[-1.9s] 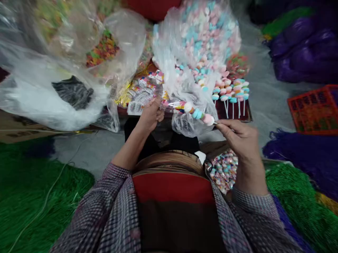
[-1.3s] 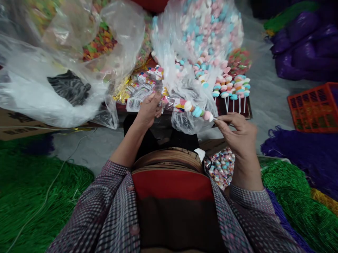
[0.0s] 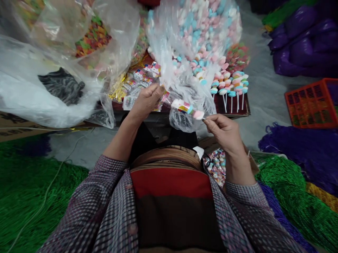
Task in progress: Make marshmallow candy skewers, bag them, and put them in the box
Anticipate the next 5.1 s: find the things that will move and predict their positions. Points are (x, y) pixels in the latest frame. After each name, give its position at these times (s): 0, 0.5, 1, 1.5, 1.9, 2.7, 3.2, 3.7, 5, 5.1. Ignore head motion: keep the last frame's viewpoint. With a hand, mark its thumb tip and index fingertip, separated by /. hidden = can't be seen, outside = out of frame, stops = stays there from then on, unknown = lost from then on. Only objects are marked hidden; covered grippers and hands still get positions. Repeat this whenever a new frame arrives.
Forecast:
pastel marshmallow skewer: (188, 108) (181, 99) (174, 100) (172, 100) (169, 94) (171, 104) (169, 101) (171, 99) (178, 93) (178, 93)
clear printed candy wrapper: (172, 101) (170, 90) (168, 91) (167, 93) (166, 90) (169, 101) (167, 98) (170, 97) (179, 90) (179, 90)
left hand: (164, 85)/(156, 98) (161, 73)/(168, 76) (173, 80)/(176, 88) (170, 83)/(176, 91) (175, 88)/(181, 92) (163, 88)/(172, 89) (169, 87)/(172, 92) (163, 88)/(173, 85) (178, 106)/(175, 108) (179, 105)/(175, 109)
right hand: (203, 119)/(205, 123) (195, 115)/(194, 117) (184, 114)/(180, 118) (180, 117)/(175, 108) (180, 112)/(174, 104) (178, 115)/(173, 108) (178, 113)/(173, 111) (183, 110)/(178, 108) (180, 104)/(176, 101) (180, 105)/(176, 102)

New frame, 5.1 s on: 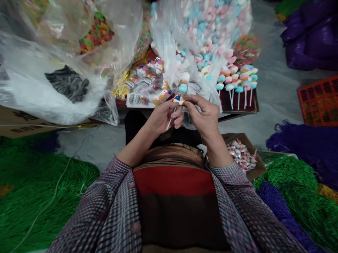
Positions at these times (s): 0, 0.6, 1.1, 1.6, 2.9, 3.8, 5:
pastel marshmallow skewer: (182, 89) (182, 90) (178, 90) (176, 83) (172, 77) (163, 84) (196, 94)
clear printed candy wrapper: (182, 86) (183, 87) (179, 88) (177, 80) (171, 75) (161, 81) (197, 92)
left hand: (182, 101)/(178, 106) (183, 101)/(183, 101) (177, 100)/(179, 95) (177, 98)/(184, 95) (180, 97)/(173, 108) (178, 89)/(183, 83) (192, 111)/(186, 120)
right hand: (184, 101)/(180, 98) (185, 102)/(180, 103) (176, 112)/(172, 113) (167, 118)/(170, 118) (177, 106)/(178, 113) (175, 108)/(177, 118) (194, 95)/(191, 88)

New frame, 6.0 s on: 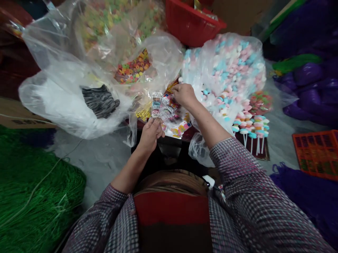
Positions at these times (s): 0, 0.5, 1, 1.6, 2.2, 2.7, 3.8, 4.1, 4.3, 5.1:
pastel marshmallow skewer: (156, 108) (154, 108) (155, 108) (171, 109) (179, 110) (180, 112) (178, 112) (183, 114) (187, 115) (198, 122)
clear printed candy wrapper: (156, 105) (154, 106) (155, 106) (172, 106) (180, 107) (180, 110) (179, 111) (184, 112) (188, 114) (200, 120)
gold twist tie: hidden hidden (177, 90) (176, 118) (174, 123) (177, 127) (183, 124) (184, 128) (182, 128) (188, 133)
left hand: (163, 117)/(161, 122) (160, 116)/(160, 123) (161, 116)/(161, 123) (174, 118)/(173, 125) (181, 120)/(178, 127) (178, 117)/(175, 129) (175, 124)/(177, 133) (183, 124)/(178, 133) (184, 126)/(178, 135) (189, 127)/(184, 142)
right hand: (174, 90)/(169, 93) (173, 88)/(172, 86) (178, 87)/(182, 93) (179, 120)/(179, 124) (181, 127)/(178, 128) (182, 125)/(179, 129) (182, 127)/(182, 130) (185, 130)/(184, 132) (185, 129)/(184, 132) (188, 134)/(190, 137)

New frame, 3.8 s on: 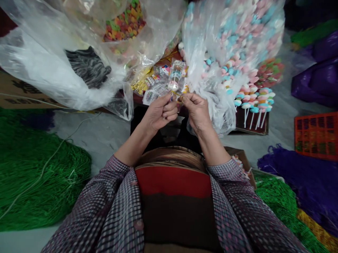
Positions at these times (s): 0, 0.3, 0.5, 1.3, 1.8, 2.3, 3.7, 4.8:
pastel marshmallow skewer: (175, 79) (181, 80) (185, 82) (197, 87) (204, 90) (195, 86) (181, 101) hidden
clear printed candy wrapper: (176, 77) (181, 78) (186, 80) (198, 85) (205, 88) (197, 84) (180, 100) hidden
gold twist tie: (181, 93) (181, 97) (179, 99) (185, 101) (190, 106) (184, 101) (189, 107) hidden
left hand: (172, 94)/(174, 102) (180, 93)/(175, 104) (182, 96)/(175, 106) (186, 94)/(181, 111) (190, 101)/(184, 118) (186, 101)/(180, 108) (191, 109)/(189, 107) (198, 108)/(205, 104)
right hand: (179, 95)/(180, 102) (182, 98)/(182, 102) (183, 99)/(181, 102) (185, 102)/(187, 107) (187, 106)/(190, 110) (185, 100)/(186, 107) (188, 105)/(188, 112) (254, 161)/(253, 157)

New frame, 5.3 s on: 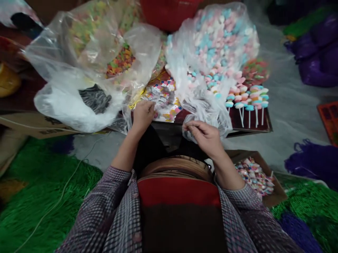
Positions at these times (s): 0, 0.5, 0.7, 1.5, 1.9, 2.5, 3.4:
left hand: (152, 105)/(156, 105) (162, 93)/(161, 92) (159, 90)/(161, 91) (183, 109)/(178, 113) (178, 104)/(172, 115) (184, 109)/(176, 119) (182, 104)/(176, 111)
right hand: (189, 126)/(184, 127) (188, 131)/(183, 131) (186, 131)/(182, 131) (194, 101)/(195, 106) (191, 109)/(192, 115) (199, 108)/(199, 118) (230, 108)/(228, 110)

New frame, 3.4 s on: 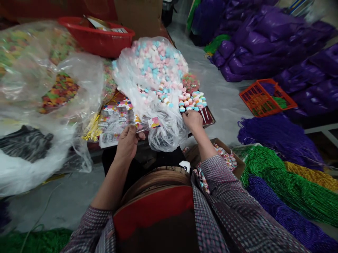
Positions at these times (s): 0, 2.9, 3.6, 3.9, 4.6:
clear printed candy wrapper: (144, 126) hidden (136, 128) (137, 130) (140, 130)
pastel marshmallow skewer: (182, 104) (146, 131) (163, 126) (166, 128) (167, 130)
right hand: (184, 114)/(184, 116) (159, 138)/(158, 137) (178, 129)/(176, 128) (178, 131)/(176, 129) (181, 130)/(180, 130)

